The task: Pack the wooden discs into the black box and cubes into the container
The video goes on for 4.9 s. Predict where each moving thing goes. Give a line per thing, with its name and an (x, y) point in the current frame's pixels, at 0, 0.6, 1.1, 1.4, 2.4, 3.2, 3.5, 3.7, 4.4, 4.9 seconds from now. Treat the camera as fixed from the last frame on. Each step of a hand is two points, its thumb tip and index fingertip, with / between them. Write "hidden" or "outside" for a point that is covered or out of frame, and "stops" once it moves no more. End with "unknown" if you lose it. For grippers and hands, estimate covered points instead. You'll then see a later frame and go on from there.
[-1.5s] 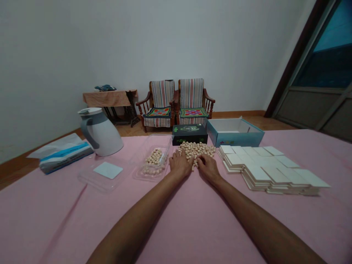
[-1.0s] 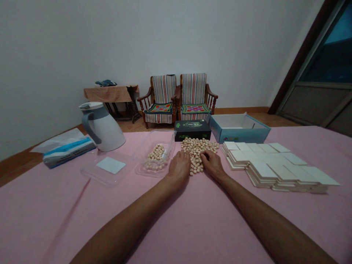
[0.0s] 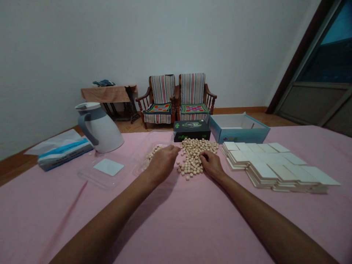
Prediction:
left hand: (175, 155)/(179, 153) (181, 167)/(185, 168) (181, 171)/(182, 173) (182, 174)/(183, 175) (184, 175)/(185, 177) (182, 169)/(183, 172) (182, 170)/(184, 171) (172, 152)/(175, 153) (184, 173)/(185, 174) (177, 157)/(179, 157)

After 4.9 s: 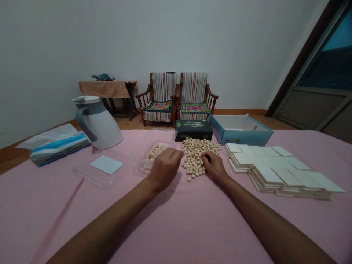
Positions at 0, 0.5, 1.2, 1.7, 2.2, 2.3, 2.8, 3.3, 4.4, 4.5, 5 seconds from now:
clear plastic container: (153, 153) (153, 153) (153, 153) (153, 149) (161, 149) (164, 148) stops
left hand: (180, 158)/(182, 157) (186, 170)/(189, 169) (175, 148)/(178, 146) (167, 157)/(167, 149) (154, 158)/(162, 153) (152, 156)/(160, 154) (150, 151)/(158, 150) (174, 163)/(178, 163) (184, 166)/(186, 167) (185, 167)/(187, 167) (180, 150)/(183, 149)

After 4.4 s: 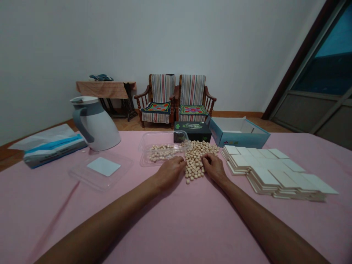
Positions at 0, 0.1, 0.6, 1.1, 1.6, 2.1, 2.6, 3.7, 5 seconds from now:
left hand: (183, 168)/(185, 170) (184, 169)/(185, 170) (179, 152)/(182, 152) (186, 175)/(189, 176) (181, 161)/(183, 161) (189, 180)/(188, 178) (183, 172)/(186, 171) (171, 146)/(174, 141) (157, 157)/(162, 148)
right hand: (204, 159)/(201, 160) (204, 159)/(201, 160) (204, 160)/(201, 161) (204, 160)/(201, 161) (211, 166)/(208, 164) (210, 168)/(206, 166) stops

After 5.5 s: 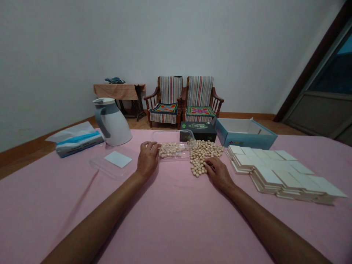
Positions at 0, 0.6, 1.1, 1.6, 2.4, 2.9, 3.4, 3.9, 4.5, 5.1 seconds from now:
left hand: (159, 150)/(162, 147) (158, 160)/(156, 146) (157, 156)/(158, 146) (152, 152)/(156, 147) (153, 154)/(157, 146) (153, 155)/(157, 146) stops
right hand: (207, 165)/(204, 163) (206, 157)/(204, 155) (197, 141)/(195, 139) (202, 163)/(198, 162) (204, 152)/(201, 153) (203, 147)/(201, 146) (199, 155)/(197, 156) (199, 140)/(197, 135) (191, 168)/(189, 170) (194, 144)/(191, 141)

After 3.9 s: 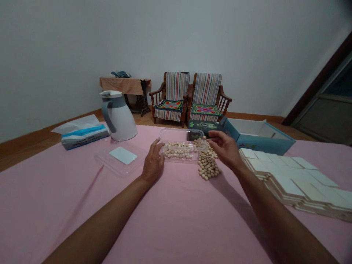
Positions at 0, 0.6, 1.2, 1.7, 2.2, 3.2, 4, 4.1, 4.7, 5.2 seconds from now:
right hand: (212, 141)/(210, 135) (201, 170)/(198, 171) (207, 145)/(204, 142) (205, 171)/(200, 171) (209, 148)/(204, 143) (206, 154)/(203, 155) (205, 168)/(200, 167) (206, 155)/(202, 153) (202, 166)/(198, 167) (204, 152)/(198, 149)

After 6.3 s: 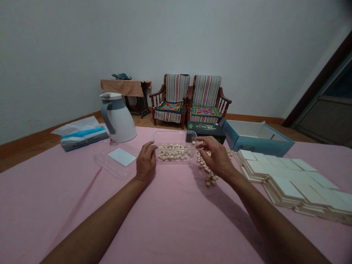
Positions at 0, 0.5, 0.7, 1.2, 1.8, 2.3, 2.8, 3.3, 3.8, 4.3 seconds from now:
right hand: (203, 149)/(197, 142) (204, 169)/(199, 169) (205, 172)/(199, 173) (211, 168)/(208, 170) (210, 173)/(204, 171) (204, 153)/(199, 150) (211, 184)/(207, 188) (203, 151)/(200, 150) (215, 182)/(212, 181) (201, 146)/(199, 143)

